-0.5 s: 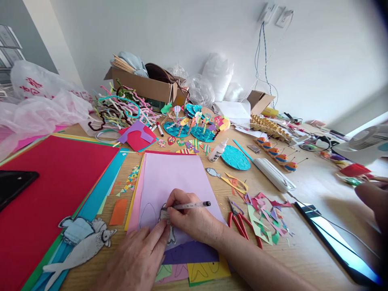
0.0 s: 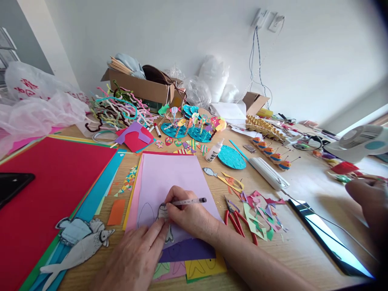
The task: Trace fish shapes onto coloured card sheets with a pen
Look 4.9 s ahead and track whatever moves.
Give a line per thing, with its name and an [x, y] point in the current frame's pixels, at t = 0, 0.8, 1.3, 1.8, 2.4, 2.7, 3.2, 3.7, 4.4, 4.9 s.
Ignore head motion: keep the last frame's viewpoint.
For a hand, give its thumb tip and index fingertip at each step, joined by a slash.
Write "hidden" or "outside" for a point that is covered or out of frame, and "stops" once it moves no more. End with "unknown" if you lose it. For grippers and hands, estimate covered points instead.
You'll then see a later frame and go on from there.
clear pen with black cap: [184, 202] [185, 201] [187, 202] [188, 206] [192, 213] [194, 220] [194, 223] [197, 228] [199, 233] [198, 232]
left hand: [142, 247]/[170, 225] [143, 241]/[169, 224] [142, 239]/[169, 226] [143, 240]/[169, 226] [144, 240]/[168, 224] [143, 239]/[167, 222] [143, 239]/[168, 223] [143, 239]/[167, 224] [145, 238]/[168, 225] [146, 238]/[168, 224]
right hand: [170, 208]/[167, 207] [170, 206]/[168, 205] [172, 206]/[170, 204] [174, 207]/[171, 207] [177, 214]/[175, 214] [179, 221]/[177, 220] [179, 223]/[177, 221] [182, 227]/[178, 226] stops

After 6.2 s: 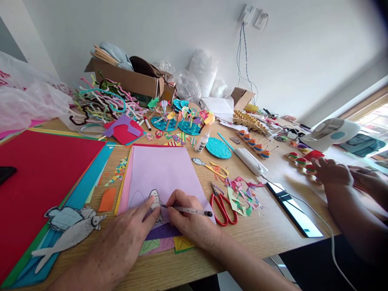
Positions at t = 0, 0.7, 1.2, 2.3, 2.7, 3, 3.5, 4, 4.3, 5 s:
clear pen with black cap: [187, 210] [186, 211] [188, 216] [190, 222] [192, 226] [192, 228] [192, 227] [187, 224] [187, 223] [187, 227]
left hand: [138, 221]/[159, 209] [136, 221]/[159, 208] [138, 221]/[159, 208] [123, 247]/[161, 219] [131, 242]/[160, 222] [129, 243]/[160, 222] [133, 237]/[160, 220] [133, 239]/[162, 218] [137, 230]/[161, 216] [139, 228]/[161, 220]
right hand: [172, 210]/[169, 210] [171, 210]/[168, 212] [172, 215]/[168, 216] [174, 222]/[169, 223] [176, 225]/[171, 228] [175, 226]/[172, 229] [175, 228]/[170, 229] [171, 224]/[166, 225] [171, 224]/[167, 225] [170, 227]/[166, 230]

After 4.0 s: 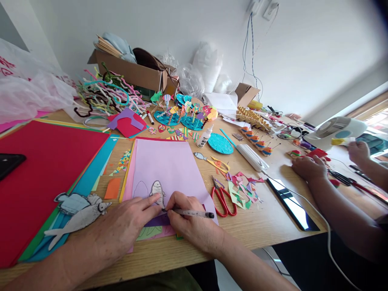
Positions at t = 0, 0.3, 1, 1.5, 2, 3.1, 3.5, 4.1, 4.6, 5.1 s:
clear pen with black cap: [189, 213] [189, 212] [189, 216] [189, 217] [186, 214] [184, 207] [183, 206] [184, 207] [185, 212] [195, 193]
left hand: [137, 226]/[164, 208] [141, 218]/[164, 206] [143, 216]/[164, 210] [145, 215]/[164, 209] [146, 213]/[165, 206] [141, 219]/[161, 201] [140, 215]/[162, 199] stops
right hand: [173, 213]/[169, 213] [173, 213]/[170, 213] [172, 215]/[169, 217] [171, 216]/[168, 218] [168, 214]/[165, 214] [168, 207]/[166, 210] [168, 207]/[164, 208] [168, 207]/[165, 209] [168, 213]/[165, 215] [174, 189]/[172, 187]

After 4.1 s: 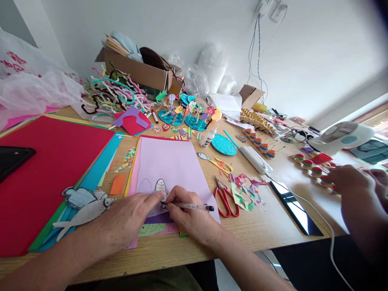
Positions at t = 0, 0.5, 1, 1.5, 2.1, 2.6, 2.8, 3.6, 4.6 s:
clear pen with black cap: [188, 206] [188, 211] [198, 192] [186, 192] [187, 189] [189, 195] [188, 196] [183, 196] [180, 196]
left hand: [143, 211]/[164, 197] [145, 212]/[164, 199] [144, 210]/[166, 199] [145, 203]/[165, 202] [153, 190]/[161, 203] [154, 191]/[160, 205] [154, 191]/[159, 204] [153, 189]/[160, 203] [153, 186]/[157, 196]
right hand: [171, 205]/[169, 207] [172, 211]/[168, 212] [178, 188]/[176, 186] [170, 185]/[168, 186] [171, 184]/[170, 185] [174, 203]/[169, 203] [174, 204]/[169, 205] [168, 199]/[165, 201] [164, 195]/[161, 196]

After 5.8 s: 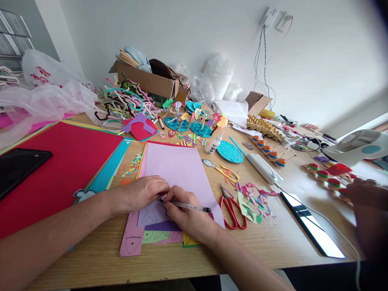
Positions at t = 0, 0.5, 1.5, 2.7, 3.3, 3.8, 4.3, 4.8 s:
clear pen with black cap: [187, 206] [184, 207] [187, 205] [204, 196] [208, 197] [214, 211] [210, 233] [206, 221]
small white paper fish template: hidden hidden hidden [167, 199] [116, 195] [95, 211] stops
left hand: [162, 193]/[161, 202] [161, 193]/[161, 202] [162, 194]/[163, 201] [159, 194]/[171, 194] [107, 187]/[115, 191] [108, 183]/[115, 184] [155, 155]/[160, 150] [162, 147]/[163, 143]
right hand: [169, 204]/[166, 205] [167, 204]/[165, 205] [170, 204]/[168, 205] [187, 182]/[183, 182] [191, 182]/[187, 180] [198, 194]/[191, 191] [202, 214]/[192, 212] [198, 208]/[198, 215]

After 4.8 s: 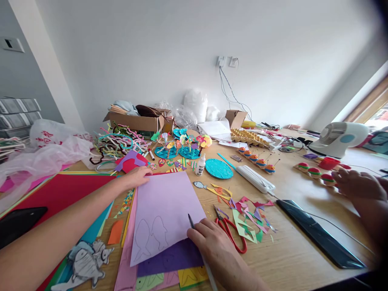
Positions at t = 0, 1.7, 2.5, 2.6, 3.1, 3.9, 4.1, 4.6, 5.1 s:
clear pen with black cap: [202, 252] [216, 216] [200, 205] [199, 203] [209, 201] [205, 241] [208, 243] [207, 247] [206, 248]
lilac card sheet: [165, 211] [156, 219] [154, 220] [155, 220] [156, 219] [152, 220] stops
right hand: [192, 238]/[192, 246] [207, 209]/[200, 205] [196, 197]/[186, 193] [195, 196]/[185, 192] [196, 191]/[191, 190] [191, 233]/[186, 232] stops

